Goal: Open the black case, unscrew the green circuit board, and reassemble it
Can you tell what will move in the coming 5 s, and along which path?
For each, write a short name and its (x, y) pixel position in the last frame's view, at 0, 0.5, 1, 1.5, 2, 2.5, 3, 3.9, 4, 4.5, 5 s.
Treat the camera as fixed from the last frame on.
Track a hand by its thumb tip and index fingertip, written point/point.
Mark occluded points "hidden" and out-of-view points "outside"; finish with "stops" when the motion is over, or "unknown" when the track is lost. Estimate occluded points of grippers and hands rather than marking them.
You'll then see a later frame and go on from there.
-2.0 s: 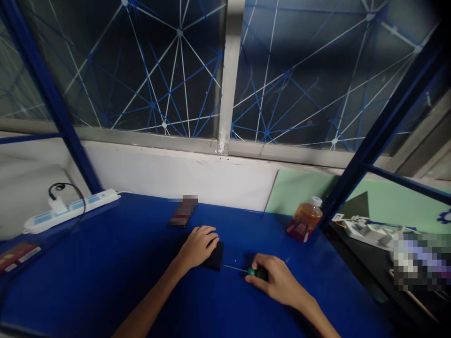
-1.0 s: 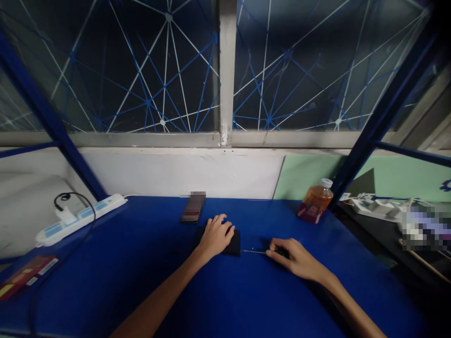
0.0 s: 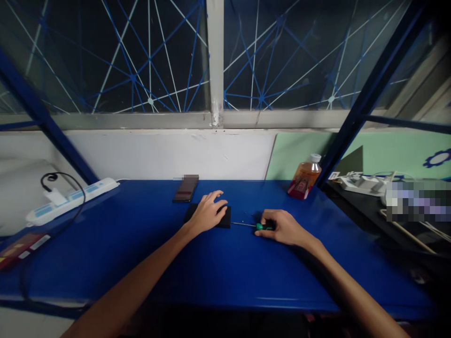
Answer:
green and black screwdriver: (260, 226) (260, 224) (260, 222) (260, 225) (260, 224) (260, 225) (260, 225) (264, 221) (266, 218) (273, 210) (272, 209)
left hand: (225, 207)/(228, 204) (226, 207)/(230, 205) (231, 215)/(235, 204) (231, 214)/(235, 205) (231, 214)/(235, 205) (232, 213)/(235, 205) (233, 212)/(234, 206) (238, 215)/(238, 215) (239, 213)/(239, 213) (241, 218)/(243, 207) (218, 230)/(221, 203)
right hand: (257, 232)/(265, 227) (258, 225)/(263, 229) (257, 225)/(260, 226) (256, 231)/(262, 226) (256, 228)/(263, 227) (255, 229)/(265, 228) (254, 230)/(262, 221) (259, 220)/(271, 224) (261, 217)/(273, 222) (267, 209)/(278, 216) (271, 211)/(273, 208)

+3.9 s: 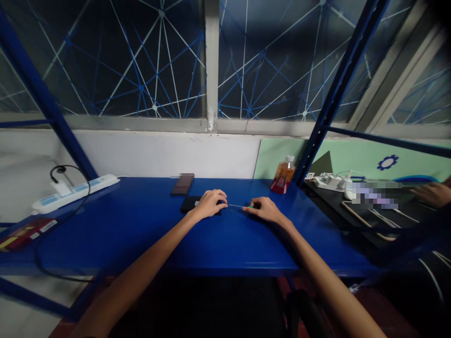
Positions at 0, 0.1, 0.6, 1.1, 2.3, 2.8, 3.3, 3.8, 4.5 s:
green and black screwdriver: (249, 207) (250, 205) (257, 199) stops
black case shell: (201, 205) (201, 205) (202, 205) (203, 205) (207, 202) (209, 203) stops
green circuit board on black base plate: hidden hidden hidden (206, 204) (207, 208) (210, 209) (211, 210) stops
left hand: (228, 204)/(227, 206) (229, 203)/(228, 204) (230, 206)/(232, 198) (211, 217)/(213, 195) (209, 220)/(208, 204) (207, 219)/(206, 202) (208, 221)/(206, 200) (208, 220)/(205, 200) (208, 222)/(205, 203)
right hand: (245, 207)/(255, 212) (246, 205)/(257, 211) (252, 199)/(261, 206) (256, 203)/(258, 201) (212, 210)/(217, 200) (216, 218)/(217, 201) (217, 218)/(219, 199) (216, 219)/(219, 201) (216, 224)/(219, 204)

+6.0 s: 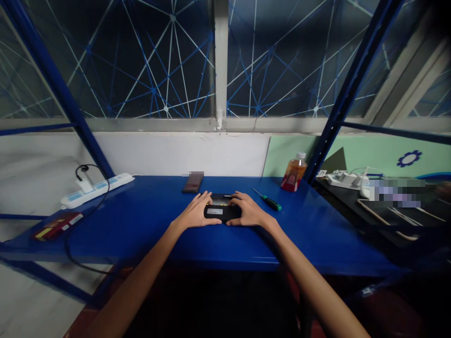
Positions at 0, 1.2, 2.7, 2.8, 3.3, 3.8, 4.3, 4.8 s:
green circuit board on black base plate: (222, 212) (222, 213) (221, 213) (221, 213) (221, 212) (218, 207) (218, 203) (219, 211)
left hand: (219, 223)/(212, 208) (219, 222)/(209, 206) (217, 220)/(210, 211) (217, 220)/(210, 211) (217, 215)/(213, 209) (215, 208)/(212, 204) (214, 203)/(213, 200) (214, 203)/(214, 202)
right hand: (229, 226)/(228, 206) (230, 224)/(229, 205) (227, 228)/(228, 207) (227, 228)/(228, 208) (226, 223)/(230, 210) (227, 211)/(230, 207) (229, 205)/(229, 199) (230, 202)/(230, 201)

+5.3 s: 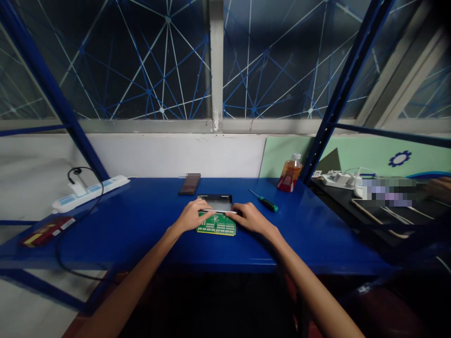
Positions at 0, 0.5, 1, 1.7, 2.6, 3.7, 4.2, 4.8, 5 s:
green and black screwdriver: (264, 201) (264, 201) (262, 200) (266, 190) (237, 180) (235, 183) (232, 183) (234, 183) (236, 184)
green circuit board on black base plate: (216, 223) (216, 226) (219, 219) (221, 216) stops
left hand: (214, 212)/(214, 213) (214, 214)/(215, 216) (214, 209)/(215, 212) (215, 207)/(218, 208) (234, 203)/(237, 203) (234, 205)/(234, 208) (234, 204)/(236, 204) stops
right hand: (228, 214)/(233, 218) (231, 211)/(234, 208) (264, 203)/(269, 202) (265, 188)/(266, 185) (236, 177)/(238, 175) (234, 180)/(234, 176) (228, 185)/(234, 186) (229, 186)/(232, 184) (228, 187)/(230, 182)

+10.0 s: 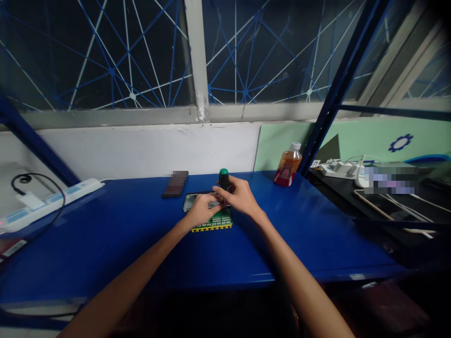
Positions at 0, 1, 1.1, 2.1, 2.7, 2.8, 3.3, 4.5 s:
green and black screwdriver: (223, 183) (222, 183) (222, 183) (227, 181) (264, 165) (267, 165) (242, 173) (211, 196)
left hand: (224, 205)/(228, 202) (224, 205)/(227, 203) (223, 205)/(227, 203) (225, 208)/(228, 206) (237, 203)/(241, 203) (240, 204)/(245, 204) (215, 199)/(220, 198) (212, 217)/(216, 216)
right hand: (216, 187)/(221, 190) (215, 190)/(224, 191) (215, 191)/(224, 191) (218, 183)/(229, 189) (258, 161)/(258, 168) (260, 162)/(261, 170) (235, 174)/(239, 181) (203, 202)/(211, 205)

